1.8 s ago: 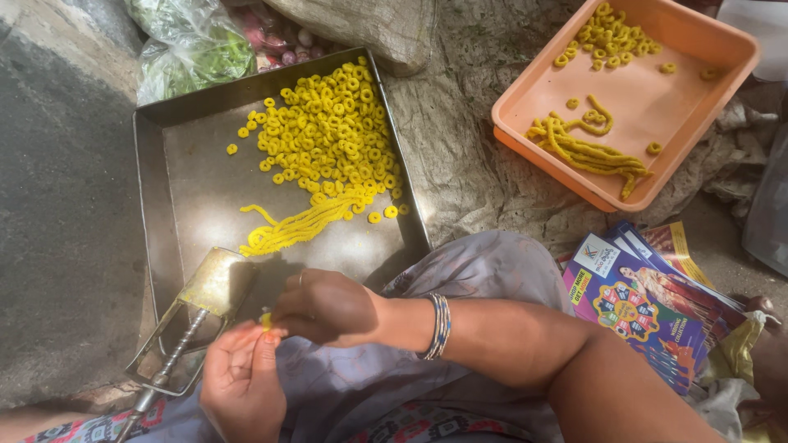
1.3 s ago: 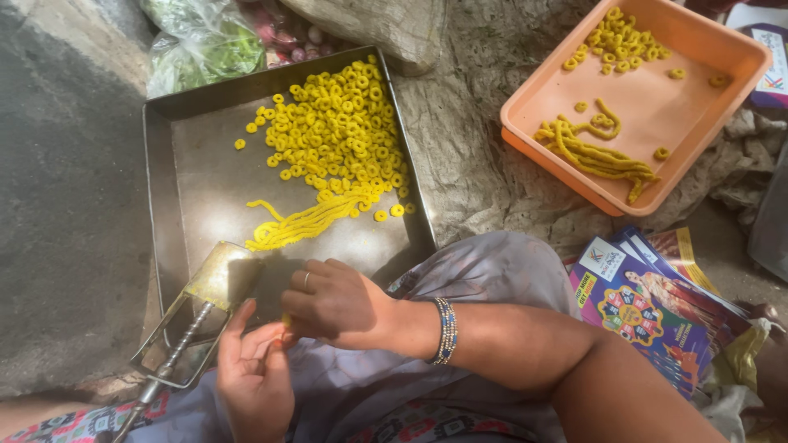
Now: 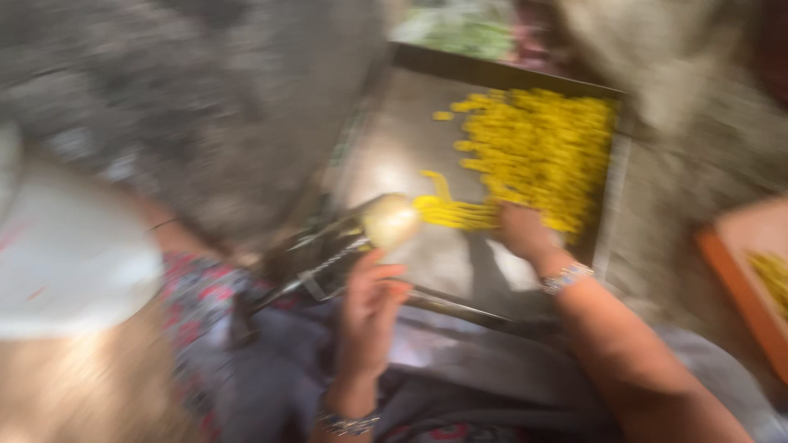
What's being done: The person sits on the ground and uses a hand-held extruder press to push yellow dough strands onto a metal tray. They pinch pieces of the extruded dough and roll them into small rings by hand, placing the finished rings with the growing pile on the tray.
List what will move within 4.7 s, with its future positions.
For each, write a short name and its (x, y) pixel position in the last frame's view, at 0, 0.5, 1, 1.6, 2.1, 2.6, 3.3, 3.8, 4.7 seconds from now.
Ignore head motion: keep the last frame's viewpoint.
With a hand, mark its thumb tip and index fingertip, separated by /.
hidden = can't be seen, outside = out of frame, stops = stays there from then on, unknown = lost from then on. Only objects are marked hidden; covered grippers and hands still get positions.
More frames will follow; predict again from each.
yellow dough strand: (478, 221) (453, 329) (456, 338) (470, 366) (466, 333) (486, 314) (488, 320) (482, 321) (496, 307)
left hand: (398, 286)/(381, 252) (459, 340)/(450, 297) (449, 327)/(444, 304) (444, 337)/(447, 316) (469, 345)/(468, 293) (485, 328)/(472, 298) (485, 327)/(487, 309) (487, 338)/(485, 288) (488, 317)/(490, 291)
right hand: (488, 225)/(496, 207) (466, 350)/(463, 335) (492, 349)/(486, 330) (501, 351)/(515, 340) (581, 263)/(577, 230) (520, 313)/(512, 302) (517, 319)/(524, 305) (576, 253)/(570, 225) (504, 319)/(507, 302)

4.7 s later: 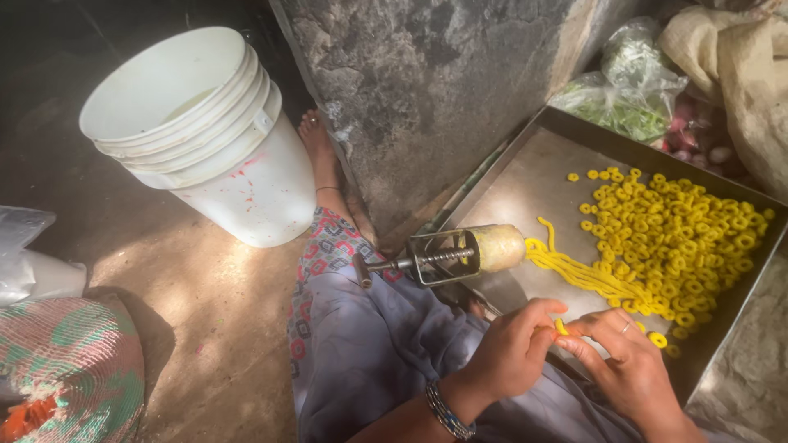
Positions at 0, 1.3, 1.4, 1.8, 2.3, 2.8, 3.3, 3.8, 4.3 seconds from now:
yellow dough strand: (560, 327) (545, 330) (546, 328) (542, 337) (530, 334) (502, 343) (497, 333) (505, 340) (515, 346)
left hand: (550, 328)/(559, 306) (544, 333)/(537, 309) (540, 329)/(536, 318) (528, 339)/(533, 326) (502, 333)/(509, 325) (504, 364)/(515, 319) (506, 339)/(505, 328) (503, 342)/(508, 331) (504, 348)/(520, 342)
right hand: (564, 345)/(572, 331) (569, 343)/(571, 334) (567, 335)/(563, 340) (542, 359)/(557, 350) (550, 356)/(561, 343) (620, 339)/(630, 310) (537, 348)/(534, 347) (534, 366)/(543, 354) (556, 356)/(560, 346)

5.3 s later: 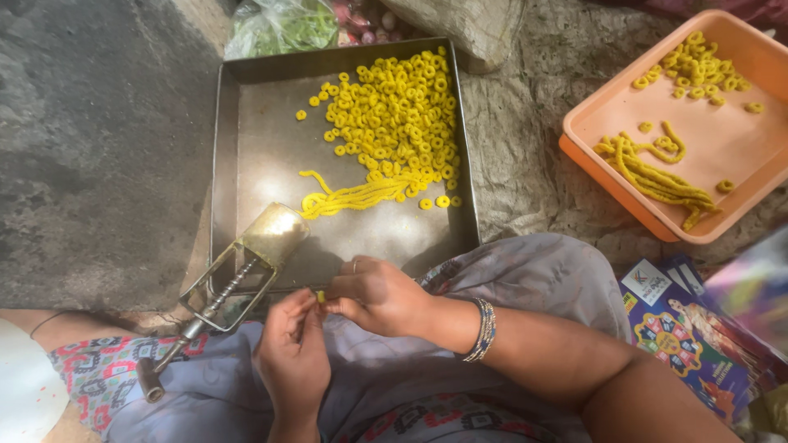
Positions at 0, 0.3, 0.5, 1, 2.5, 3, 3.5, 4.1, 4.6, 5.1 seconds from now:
yellow dough strand: (320, 297) (327, 286) (336, 280) hidden hidden hidden hidden hidden hidden hidden
yellow dough strand: hidden hidden hidden hidden (356, 244) (363, 257) (349, 272) (354, 269) (365, 251) (364, 271)
left hand: (315, 308)/(308, 292) (323, 308)/(308, 281) (325, 310)/(305, 276) (308, 292)/(293, 265) (351, 258)/(339, 248) (358, 273)/(340, 254) (349, 276)/(349, 260) (364, 284)/(334, 230) (346, 265)/(329, 250) (346, 279)/(344, 258)
right hand: (332, 310)/(332, 299) (334, 296)/(337, 281) (353, 285)/(343, 275) (399, 114)/(404, 103) (398, 226)/(388, 225) (398, 240)/(388, 233) (381, 252)/(382, 238) (406, 209)/(385, 176) (395, 249)/(393, 246) (384, 271)/(381, 256)

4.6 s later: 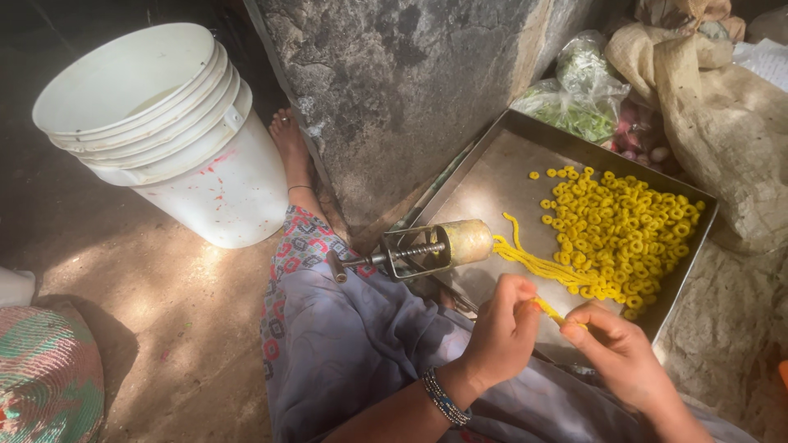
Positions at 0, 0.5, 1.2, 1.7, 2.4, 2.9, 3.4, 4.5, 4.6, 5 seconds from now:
yellow dough strand: (548, 309) (546, 321) (529, 319) (529, 313) (533, 325) (523, 367) (526, 315) (543, 324) (526, 356) (527, 315)
left hand: (536, 307)/(532, 287) (534, 315)/(543, 300) (529, 340)/(541, 285) (532, 313)/(530, 301) (539, 332)/(549, 323) (543, 315)/(541, 287) (532, 316)/(533, 304) (536, 312)/(534, 285) (541, 323)/(535, 290) (529, 317)/(530, 306)
right hand: (567, 327)/(563, 324) (555, 335)/(564, 322) (587, 322)/(589, 285) (564, 320)/(552, 319) (560, 330)/(571, 320) (541, 343)/(533, 319) (558, 331)/(559, 318) (555, 333)/(558, 301) (543, 342)/(537, 319) (559, 326)/(550, 319)

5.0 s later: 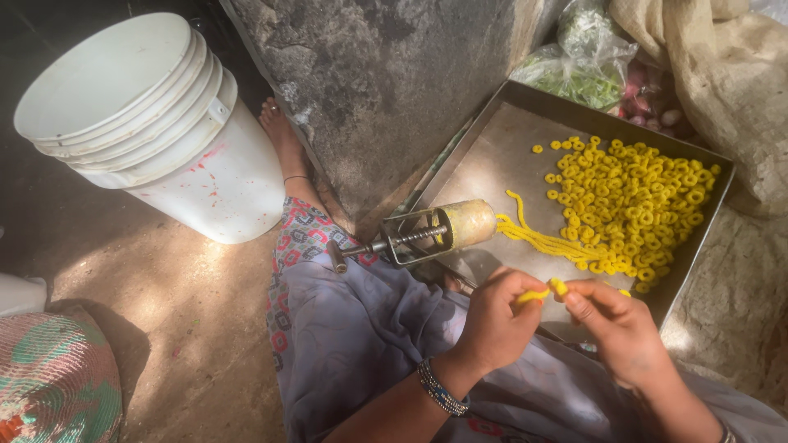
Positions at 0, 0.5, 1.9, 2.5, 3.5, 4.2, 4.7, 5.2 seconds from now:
yellow dough strand: hidden hidden hidden (552, 240) (531, 275) (531, 288) (534, 303) (538, 300)
left hand: (537, 297)/(538, 286) (527, 296)/(545, 291) (532, 308)/(541, 264) (500, 282)/(491, 236) (543, 282)/(532, 235) (537, 290)/(540, 267) (535, 314)/(551, 295) (530, 318)/(535, 260)
right hand: (569, 304)/(560, 298) (558, 313)/(571, 298) (554, 308)/(558, 297) (574, 215)/(574, 214) (546, 254)/(535, 240) (553, 303)/(560, 288) (554, 301)/(568, 290) (542, 320)/(527, 302)

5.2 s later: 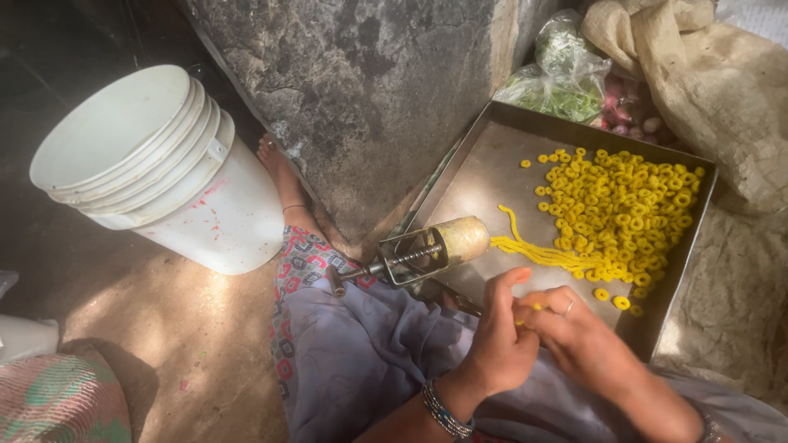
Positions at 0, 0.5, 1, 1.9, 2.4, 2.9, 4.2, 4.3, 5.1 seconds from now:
yellow dough strand: (529, 311) (518, 305) (529, 305) (530, 302) (544, 310) (575, 297) hidden hidden hidden
left hand: (525, 330)/(524, 272) (526, 308)/(524, 293) (529, 311)/(535, 298) (525, 308)/(518, 285) (526, 310)/(530, 289) (528, 306)/(536, 293) (526, 316)/(533, 303) (527, 329)/(539, 309) (516, 309)/(517, 301)
right hand: (535, 332)/(519, 314) (554, 314)/(546, 304) (554, 314)/(561, 298) (556, 317)/(559, 312) (547, 324)/(553, 309) (595, 302)/(576, 292) (550, 321)/(560, 308) (543, 324)/(565, 313) (547, 311)/(540, 314)

